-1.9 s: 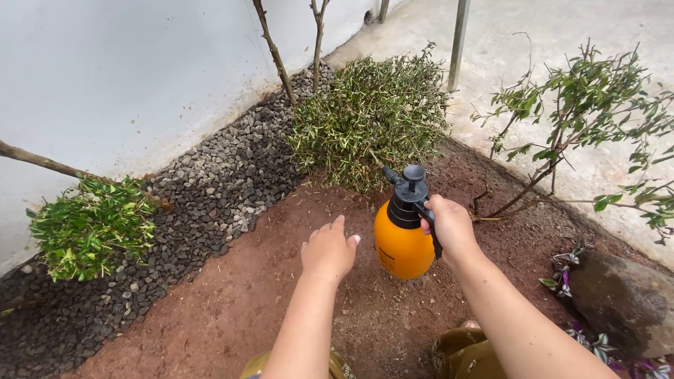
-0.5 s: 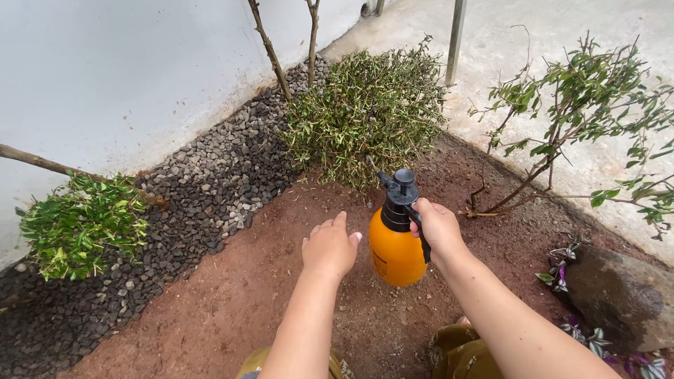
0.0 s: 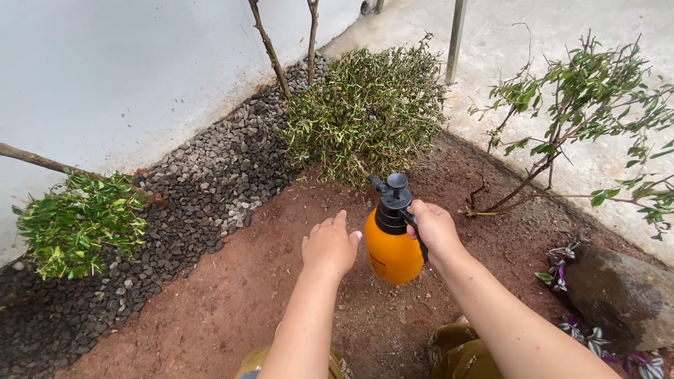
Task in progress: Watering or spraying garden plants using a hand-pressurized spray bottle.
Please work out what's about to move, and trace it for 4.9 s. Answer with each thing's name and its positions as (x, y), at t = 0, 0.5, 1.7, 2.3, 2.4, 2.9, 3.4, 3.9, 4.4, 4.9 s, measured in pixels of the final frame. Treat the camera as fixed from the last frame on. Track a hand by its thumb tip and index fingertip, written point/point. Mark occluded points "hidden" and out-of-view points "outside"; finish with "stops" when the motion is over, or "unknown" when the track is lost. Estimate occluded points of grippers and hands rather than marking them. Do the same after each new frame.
right hand: (412, 205)/(407, 215) (406, 208)/(402, 218) (408, 207)/(404, 217) (418, 203)/(414, 213) (418, 203)/(414, 212) (424, 204)/(418, 214) (429, 203)/(423, 212) (429, 199)/(423, 209) stops

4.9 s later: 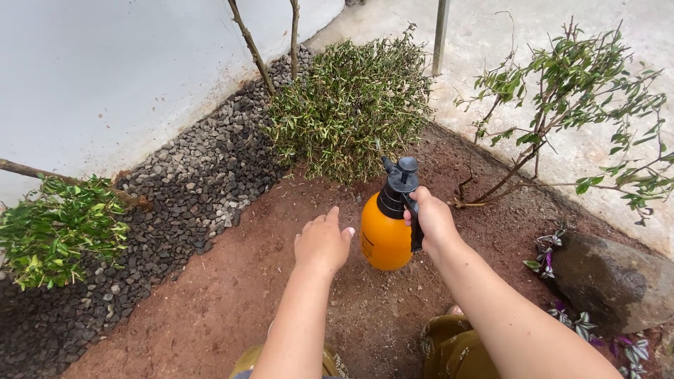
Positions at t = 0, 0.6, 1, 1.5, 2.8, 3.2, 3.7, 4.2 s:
orange pump spray bottle: (390, 219) (391, 218) (388, 220) (381, 220) (377, 232) stops
right hand: (414, 192)/(408, 202) (414, 191)/(409, 200) (412, 192)/(405, 200) (401, 195)/(396, 203) (390, 205)/(387, 214) (388, 207)/(385, 215) stops

